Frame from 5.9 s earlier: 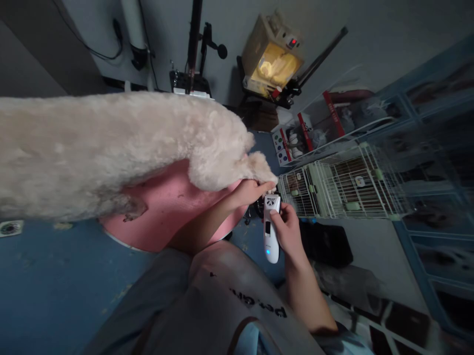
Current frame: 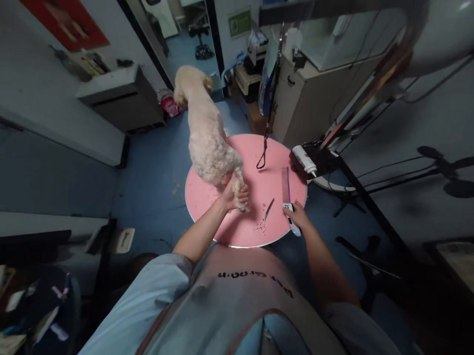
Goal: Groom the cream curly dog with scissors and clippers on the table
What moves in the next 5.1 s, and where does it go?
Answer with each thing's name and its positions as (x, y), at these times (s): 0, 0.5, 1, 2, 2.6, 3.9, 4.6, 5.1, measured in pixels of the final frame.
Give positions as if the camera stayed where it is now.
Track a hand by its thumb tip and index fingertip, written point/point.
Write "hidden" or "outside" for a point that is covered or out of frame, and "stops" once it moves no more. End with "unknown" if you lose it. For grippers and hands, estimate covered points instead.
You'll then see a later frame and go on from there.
white and black electric clipper: (282, 239) (271, 257) (276, 200) (251, 219) (234, 230) (262, 189) (257, 187) (256, 184)
cream curly dog: (207, 133) (204, 129) (203, 129) (203, 128) (201, 124) (199, 125) (203, 119) (204, 119)
left hand: (232, 173)/(239, 191) (237, 169)/(240, 186) (239, 167)/(240, 183) (242, 168)/(239, 178) (240, 165)/(237, 174) (215, 180)/(220, 185) (216, 176)/(223, 182) (214, 175)/(224, 180)

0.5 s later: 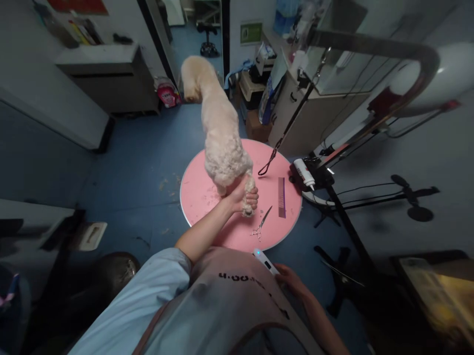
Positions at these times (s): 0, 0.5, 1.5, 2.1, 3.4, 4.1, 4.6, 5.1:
white and black electric clipper: (267, 263) (288, 209) (262, 226) (241, 235) (265, 196) stops
cream curly dog: (221, 128) (219, 128) (219, 128) (217, 122) (215, 123) (219, 118) (219, 118) (224, 115)
left hand: (246, 174)/(250, 192) (249, 172)/(250, 188) (252, 173)/(250, 183) (249, 170)/(248, 179) (221, 182)/(227, 187) (223, 178)/(231, 185) (221, 177)/(231, 183) (229, 173)/(234, 185)
right hand: (275, 273)/(275, 266) (265, 214)/(274, 203) (245, 220)/(256, 211) (234, 222)/(239, 218) (262, 193)/(259, 195) (259, 189)/(255, 194) (256, 185)/(254, 191) (262, 190)/(259, 192)

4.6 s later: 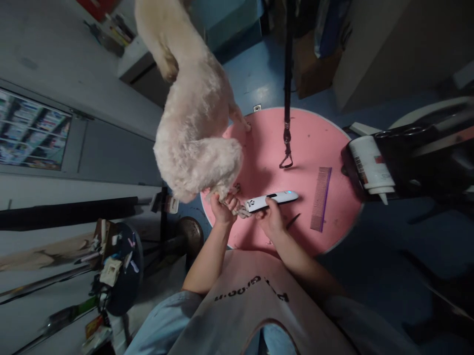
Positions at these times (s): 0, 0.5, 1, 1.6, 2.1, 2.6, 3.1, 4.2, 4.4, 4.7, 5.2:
white and black electric clipper: (271, 201) (277, 203) (280, 206) (290, 222) (294, 228) (265, 277) (250, 272) (230, 287) (238, 282) (247, 293) hidden
cream curly dog: (194, 110) (197, 104) (192, 105) (194, 107) (195, 106) (202, 107) (208, 103) (210, 103) (208, 103) (207, 109) (210, 121)
left hand: (214, 187)/(226, 195) (220, 185)/(227, 198) (213, 185)/(227, 189) (212, 182)/(227, 187) (237, 187)/(246, 198) (246, 211)/(254, 208) (238, 214)/(242, 211) (235, 218)/(245, 217) (234, 221)/(247, 219) (233, 225)/(248, 221) (240, 232)/(252, 225)
right hand: (263, 196)/(264, 201) (273, 201)/(271, 201) (275, 207)/(275, 199) (276, 225)/(278, 212) (282, 233)/(283, 220) (245, 260)/(268, 254) (230, 251)/(255, 248) (222, 260)/(243, 263) (227, 264)/(247, 263) (238, 276)/(254, 266) unknown

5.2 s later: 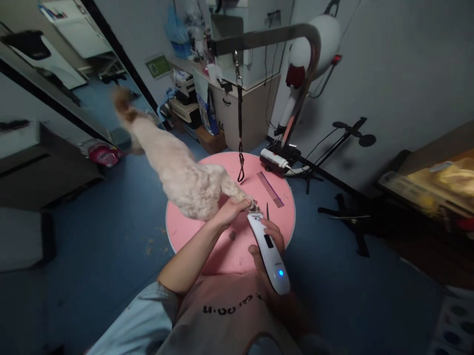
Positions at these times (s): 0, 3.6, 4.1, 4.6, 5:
steel grooming scissors: (267, 212) (114, 275) (153, 217) outside outside
purple grooming comb: (270, 189) hidden hidden outside outside
cream curly dog: (175, 166) (197, 158) stops
left hand: (254, 199)/(254, 201) (123, 278)/(124, 285) (155, 221)/(164, 219) outside outside

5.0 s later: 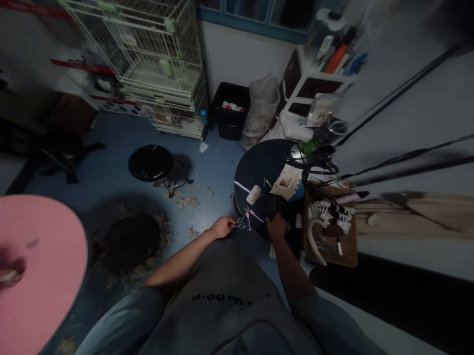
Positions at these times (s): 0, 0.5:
steel grooming scissors: (240, 223) (196, 255)
purple grooming comb: (271, 207) (183, 243)
left hand: (231, 226)/(234, 227) (188, 260)/(189, 244)
right hand: (268, 219)/(277, 215) (183, 262)/(189, 258)

